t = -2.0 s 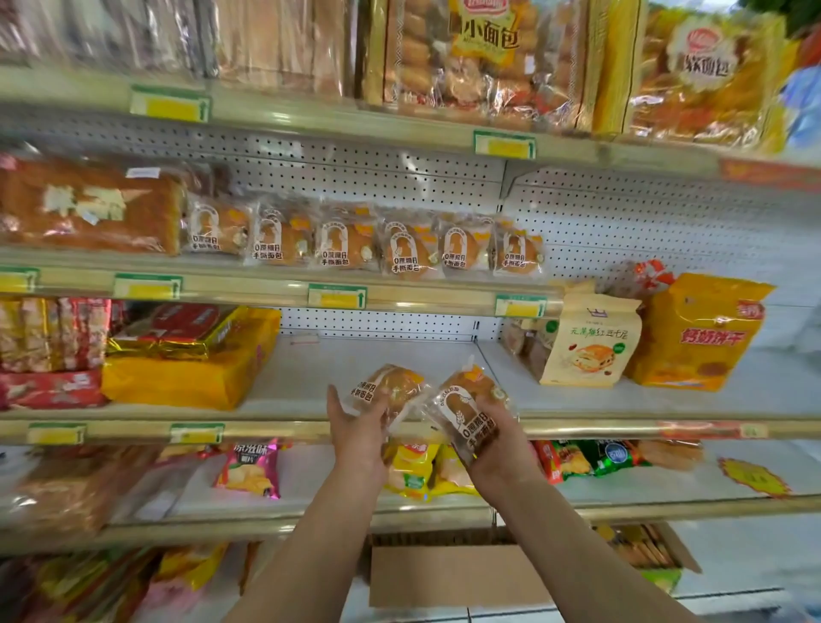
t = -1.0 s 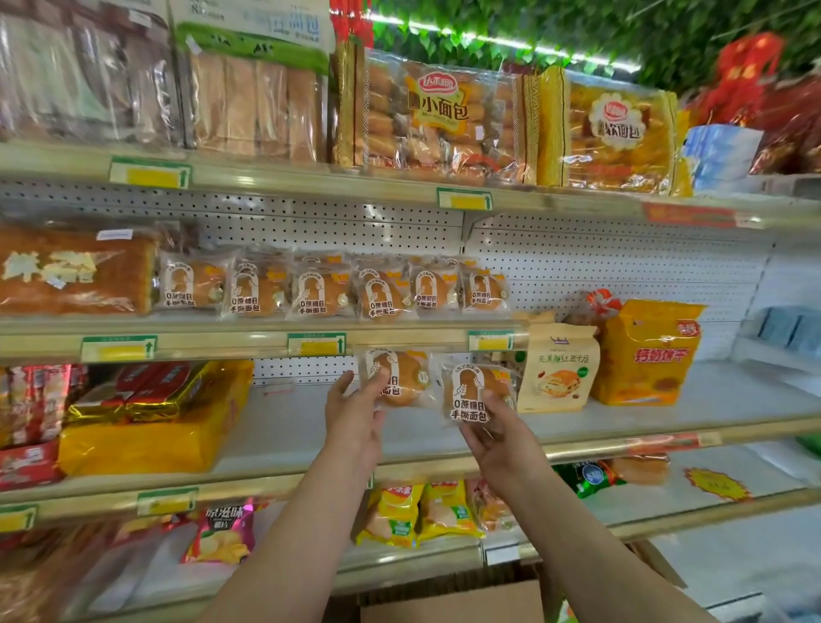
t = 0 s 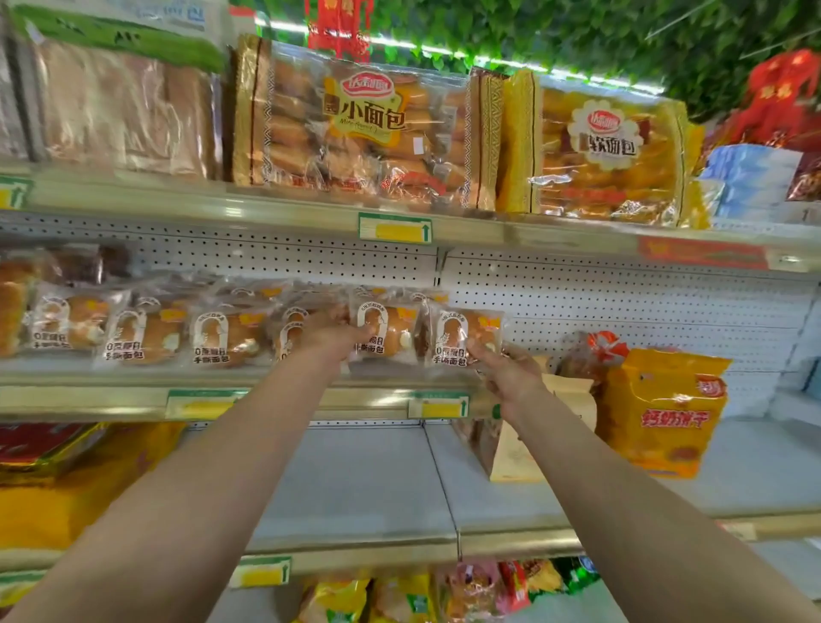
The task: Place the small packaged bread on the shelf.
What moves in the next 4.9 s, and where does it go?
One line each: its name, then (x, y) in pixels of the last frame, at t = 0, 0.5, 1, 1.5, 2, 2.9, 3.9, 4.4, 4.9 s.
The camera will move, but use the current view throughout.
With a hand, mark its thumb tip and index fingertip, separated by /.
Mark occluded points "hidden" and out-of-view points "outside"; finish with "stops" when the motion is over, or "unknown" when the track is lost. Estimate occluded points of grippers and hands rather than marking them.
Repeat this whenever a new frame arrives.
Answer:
small wrapped bread: (299, 329) (299, 329) (299, 329) (299, 329) (313, 335) (302, 341) (313, 338) stops
left hand: (381, 334)/(357, 320) (377, 336)/(353, 327) (364, 340)/(362, 337) (368, 343)/(348, 323) (351, 333)/(327, 321) (285, 352)/(278, 353) (292, 344)/(272, 326) (290, 341)/(285, 327) (292, 340)/(284, 326)
right hand: (463, 338)/(493, 343) (457, 342)/(479, 347) (453, 344)/(473, 350) (453, 342)/(474, 344) (466, 325)/(483, 330) (326, 333)/(333, 341) (325, 357)/(334, 335) (338, 363)/(330, 338) (335, 360)/(332, 333)

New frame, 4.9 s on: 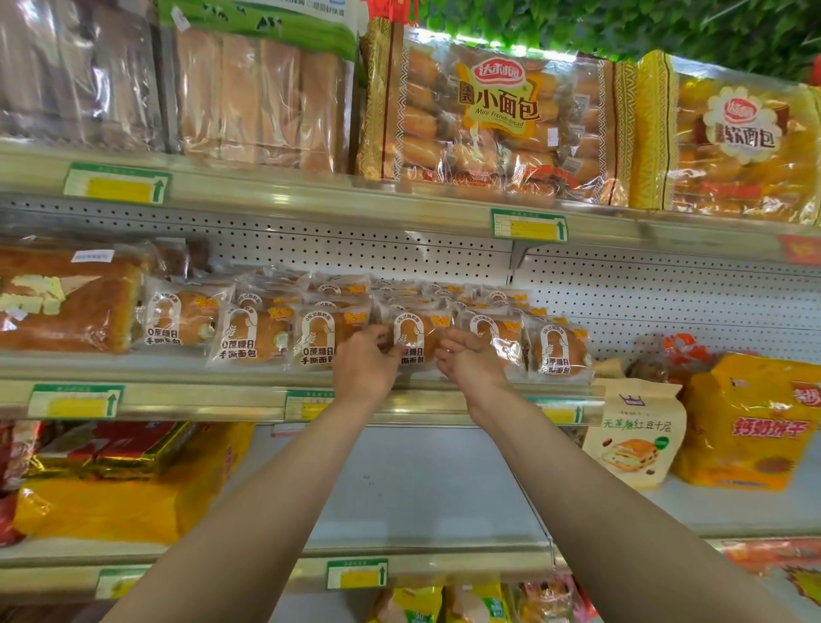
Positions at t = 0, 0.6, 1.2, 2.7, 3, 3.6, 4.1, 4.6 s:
left hand: (404, 341)/(391, 326) (361, 340)/(346, 329) (315, 337)/(300, 321) (291, 339)/(285, 326) (249, 335)/(232, 329) (222, 328)/(212, 320) (238, 327)/(234, 315) (250, 330)/(246, 307)
right hand: (446, 361)/(440, 333) (411, 347)/(418, 331) (346, 331)/(355, 324) (344, 337)/(347, 327) (317, 326)/(320, 317) (258, 323)/(268, 316) (255, 323)/(253, 318) (263, 331)/(251, 324)

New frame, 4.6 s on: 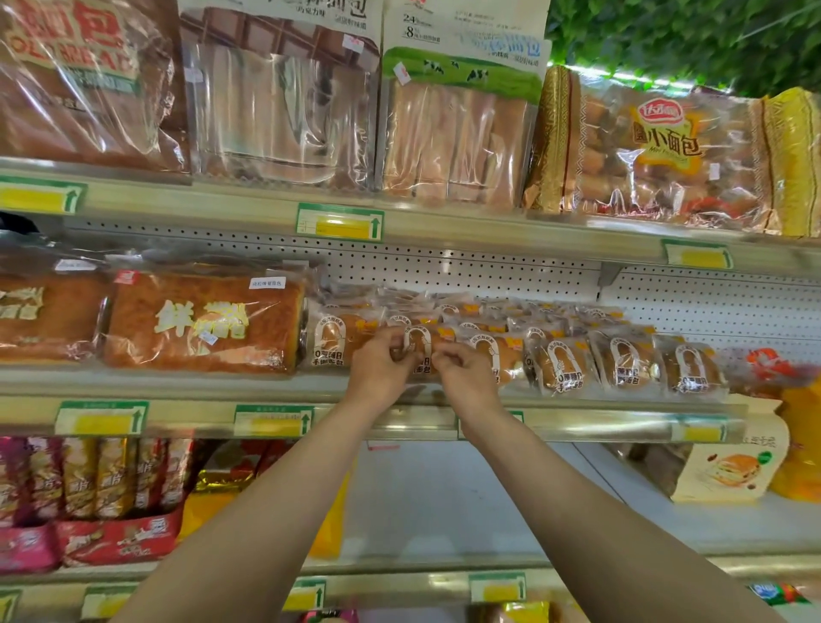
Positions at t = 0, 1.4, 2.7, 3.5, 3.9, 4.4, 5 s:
left hand: (419, 353)/(406, 330) (342, 339)/(315, 321) (348, 354)/(321, 325) (407, 371)/(385, 337) (412, 374)/(390, 335) (424, 382)/(386, 328) (413, 379)/(384, 328)
right hand: (437, 354)/(426, 348) (361, 360)/(366, 334) (359, 367)/(361, 342) (448, 354)/(469, 331) (455, 356)/(477, 331) (460, 372)/(484, 328) (458, 366)/(488, 326)

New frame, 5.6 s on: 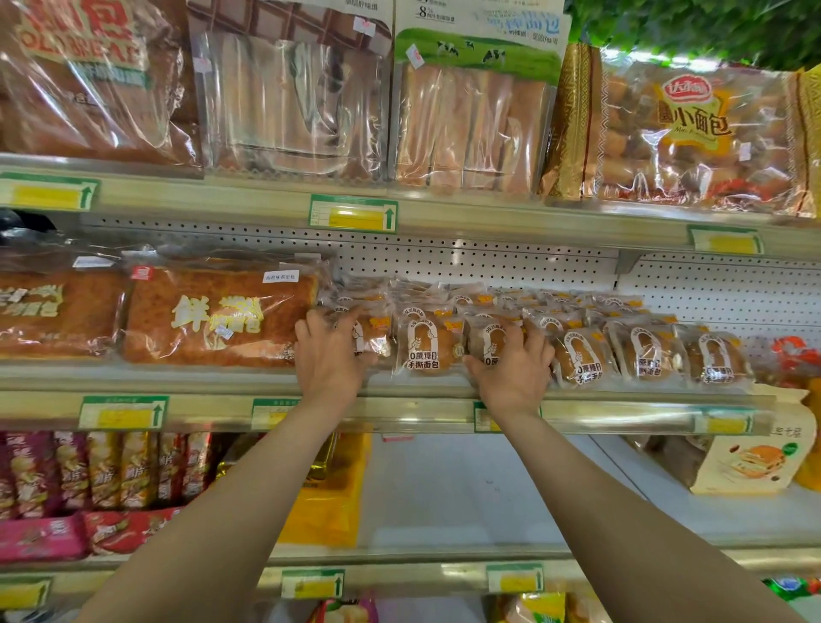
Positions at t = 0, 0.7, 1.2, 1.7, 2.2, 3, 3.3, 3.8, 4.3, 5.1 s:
small wrapped bread: (498, 343) (511, 350) (602, 354) stops
gold-edged clear bag of mini bread rolls: (686, 134) (686, 134) (686, 134) (686, 134) (686, 134) (686, 134) (685, 143) (673, 145) (674, 141) (694, 142)
left hand: (374, 354)/(354, 307) (405, 345)/(367, 303) (588, 383)/(561, 340) (580, 389)/(564, 333) (552, 376)/(561, 332) (689, 270)/(653, 229) (658, 182)/(603, 152) (620, 166)/(574, 146) (602, 177)/(570, 146) outside/(777, 149)
right hand: (467, 356)/(506, 321) (510, 348)/(542, 325) (611, 359)/(624, 347) (614, 357)/(615, 344) (604, 360)/(594, 349) (727, 276)/(714, 259) outside (768, 175)/(788, 172) (773, 177)/(783, 162) outside

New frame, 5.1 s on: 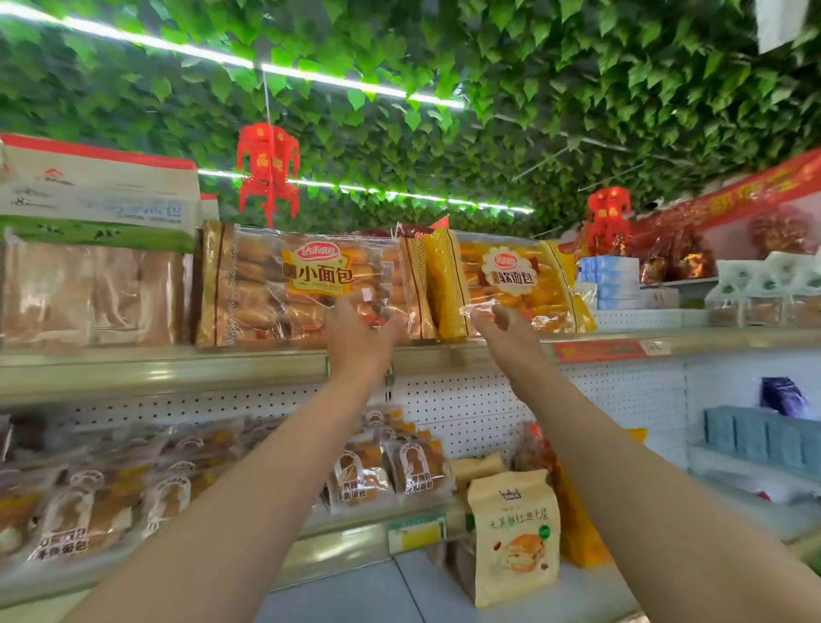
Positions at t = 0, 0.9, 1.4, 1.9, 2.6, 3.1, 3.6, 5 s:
yellow bag of soft bread: (508, 285) (514, 285) (506, 287) (510, 286) (451, 283) stops
green and white bag of bread sticks: (96, 244) (96, 244) (96, 244) (96, 244) (96, 244) (96, 244) (119, 253) (131, 247)
left hand: (403, 312)/(365, 295) (488, 298)/(441, 292) (489, 292)/(446, 295) (490, 298)/(450, 292) (343, 311)/(305, 310) (102, 337)/(56, 338) (56, 311)/(7, 321) (5, 273)/(18, 293)
right hand: (473, 307)/(494, 302) (561, 288)/(576, 284) (547, 289)/(560, 288) (547, 301)/(565, 291) (425, 297)/(438, 285) (251, 312)/(274, 308) (197, 310)/(218, 292) (127, 286)/(165, 276)

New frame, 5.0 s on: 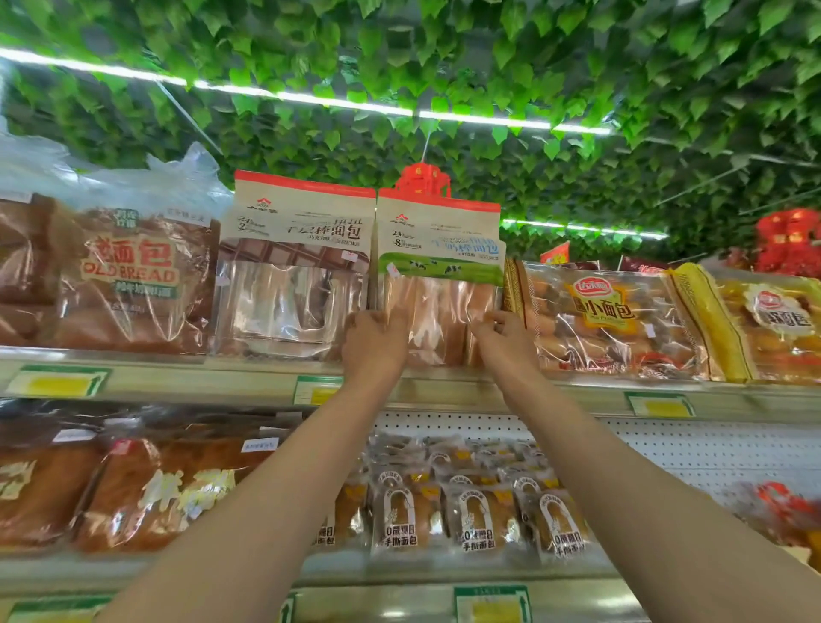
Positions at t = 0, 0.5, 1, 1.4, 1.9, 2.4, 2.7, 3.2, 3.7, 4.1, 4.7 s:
clear tied bag of Old Bread: (135, 270) (135, 270) (135, 270) (135, 270) (135, 270) (135, 270) (145, 270) (156, 271) (168, 274) stops
clear tied bag of Old Bread: (23, 257) (23, 257) (23, 257) (23, 257) (23, 257) (23, 257) (23, 257) (23, 257) outside outside outside
left hand: (399, 302)/(385, 317) (339, 292)/(336, 300) (233, 307)/(224, 300) (231, 301)/(228, 295) (228, 300)/(229, 294) (70, 292)/(80, 299) (22, 285)/(45, 293) (37, 279)/(69, 303) outside outside outside
right hand: (476, 315)/(488, 307) (446, 311)/(451, 300) (348, 318)/(364, 302) (336, 319)/(348, 306) (319, 314)/(339, 309) (217, 315)/(239, 299) (162, 318)/(195, 294) (153, 319)/(191, 298) (61, 310)/(88, 296) outside/(5, 291) outside/(4, 297)

